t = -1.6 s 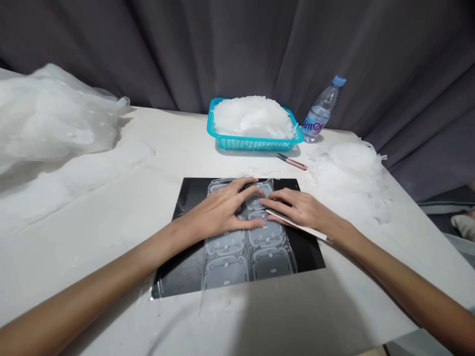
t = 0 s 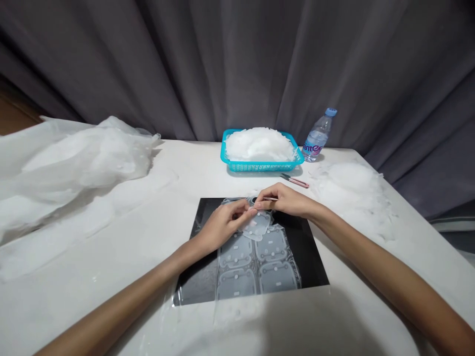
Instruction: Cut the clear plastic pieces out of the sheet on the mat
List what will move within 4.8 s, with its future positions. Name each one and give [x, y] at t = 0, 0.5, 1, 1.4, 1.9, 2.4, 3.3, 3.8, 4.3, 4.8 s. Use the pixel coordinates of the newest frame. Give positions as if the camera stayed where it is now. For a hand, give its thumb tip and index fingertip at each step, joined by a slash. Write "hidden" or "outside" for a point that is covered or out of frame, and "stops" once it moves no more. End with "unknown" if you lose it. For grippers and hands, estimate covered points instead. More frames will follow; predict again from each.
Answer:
white craft knife: [267, 200] [266, 201] [281, 211] [289, 214] [291, 210] [301, 222] [304, 223] [290, 221] [289, 214] [284, 211]
clear plastic piece: [257, 223] [253, 221] [247, 214] [249, 216] [252, 225] [255, 218] [255, 221] [251, 216] [255, 213] [253, 210]
left hand: [258, 209]/[250, 223] [250, 214]/[243, 224] [263, 218]/[250, 210] [266, 214]/[257, 219] [269, 228]/[262, 230] [262, 223]/[268, 223] [255, 222]/[268, 219] [256, 217]/[261, 217] [255, 218]/[260, 217] [248, 215]/[248, 216]
right hand: [251, 207]/[258, 212] [257, 194]/[261, 201] [261, 215]/[265, 215] [266, 218]/[267, 217] [277, 214]/[273, 209] [272, 226]/[276, 221] [273, 223]/[273, 220] [267, 217]/[265, 214] [266, 215]/[265, 209] [261, 207]/[262, 205]

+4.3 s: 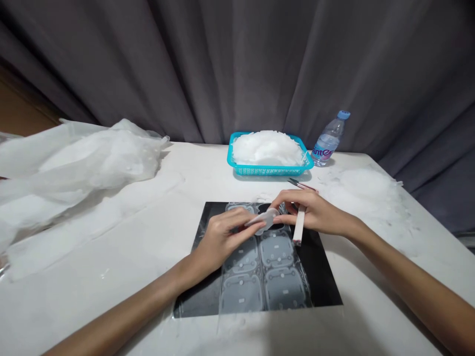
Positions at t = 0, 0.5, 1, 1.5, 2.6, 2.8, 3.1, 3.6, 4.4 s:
white craft knife: [299, 223] [293, 219] [306, 127] [309, 142] [278, 238] [277, 239] [275, 239] [288, 234] [285, 237]
clear plastic piece: [262, 221] [260, 216] [287, 130] hidden hidden hidden hidden hidden hidden
left hand: [263, 226]/[268, 224] [255, 222]/[255, 223] [238, 238]/[242, 219] [241, 248]/[245, 226] [247, 256]/[247, 223] stops
right hand: [275, 223]/[273, 216] [269, 214]/[270, 211] [290, 128]/[292, 127] [303, 133]/[298, 141] [250, 241]/[247, 242] [250, 242]/[246, 243] [249, 241]/[246, 242] [259, 237]/[255, 240] [260, 237]/[256, 239]

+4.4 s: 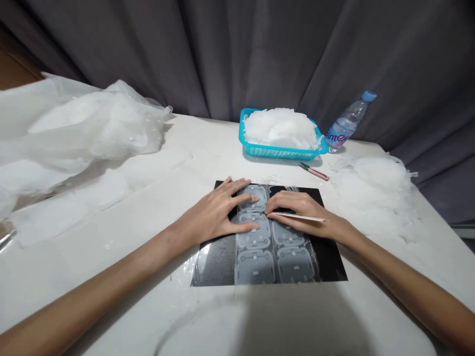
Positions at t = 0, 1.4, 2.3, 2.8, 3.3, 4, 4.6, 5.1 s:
white craft knife: [298, 217] [298, 215] [301, 213] [299, 215] [303, 214] [286, 228] [289, 200] [292, 222]
left hand: [257, 230]/[257, 199] [258, 230]/[257, 199] [258, 229]/[257, 199] [258, 229]/[258, 199] [259, 229]/[258, 199] [259, 229]/[257, 187] [259, 229]/[252, 178] [249, 196]/[237, 216]
right hand: [272, 216]/[267, 218] [271, 217]/[267, 218] [274, 215]/[270, 216] [270, 217]/[267, 217] [275, 216]/[271, 216] [261, 219]/[255, 215] [260, 200]/[256, 203] [265, 220]/[252, 214]

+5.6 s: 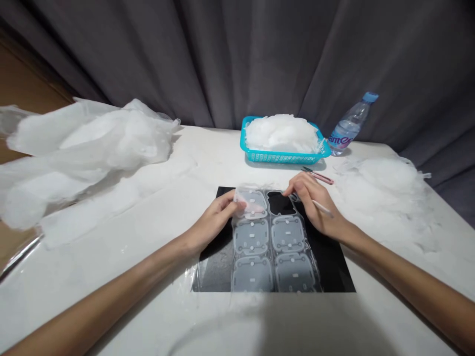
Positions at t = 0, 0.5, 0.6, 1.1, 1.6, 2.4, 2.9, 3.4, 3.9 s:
white craft knife: [318, 205] [290, 226] [290, 226] [281, 230] [293, 220] [280, 223] [296, 216] [290, 211] [278, 233]
clear plastic piece: [250, 203] [253, 200] [252, 201] [253, 202] [254, 203] [257, 213] [254, 204] [256, 210] [258, 200]
left hand: [252, 202]/[256, 202] [263, 215]/[259, 198] [264, 213]/[259, 199] [267, 212]/[263, 199] [266, 213]/[263, 198] [272, 214]/[260, 223] [268, 207]/[267, 207] [270, 212]/[266, 217] [262, 217]/[267, 194]
right hand: [294, 184]/[285, 200] [266, 218]/[268, 221] [267, 219]/[267, 222] [271, 213]/[273, 217] [271, 215]/[273, 216] [277, 211]/[276, 212] [273, 208]/[273, 211] [278, 202]/[278, 203] [267, 212]/[258, 209]

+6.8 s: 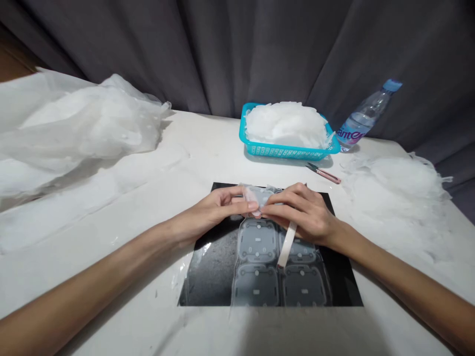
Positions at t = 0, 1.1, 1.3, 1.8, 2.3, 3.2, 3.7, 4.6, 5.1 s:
white craft knife: [289, 241] [295, 238] [296, 243] [294, 259] [282, 208] stops
clear plastic piece: [257, 200] [254, 193] [249, 197] [249, 215] [252, 216] [252, 221] [256, 222] stops
pink-handled snips: [324, 174] [324, 174] [324, 174] [324, 174] [324, 174] [293, 214] [285, 220] stops
left hand: [264, 205]/[260, 212] [268, 207]/[269, 211] [254, 212]/[251, 221] [270, 225]/[267, 215] [268, 228]/[263, 226] [267, 231]/[264, 232] [256, 230]/[264, 232] stops
right hand: [269, 214]/[263, 211] [263, 211]/[261, 183] [264, 211]/[254, 186] [270, 219]/[265, 194] [311, 179]/[310, 178] [287, 224]/[276, 211] [283, 228]/[270, 218] stops

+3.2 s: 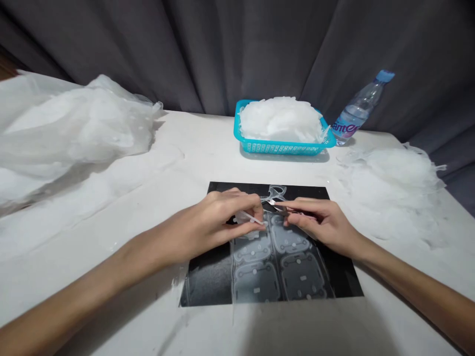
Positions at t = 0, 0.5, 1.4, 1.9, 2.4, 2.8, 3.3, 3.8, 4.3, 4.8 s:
left hand: [264, 228]/[262, 229] [253, 228]/[262, 229] stops
right hand: [285, 220]/[274, 208] [281, 225]/[268, 215] stops

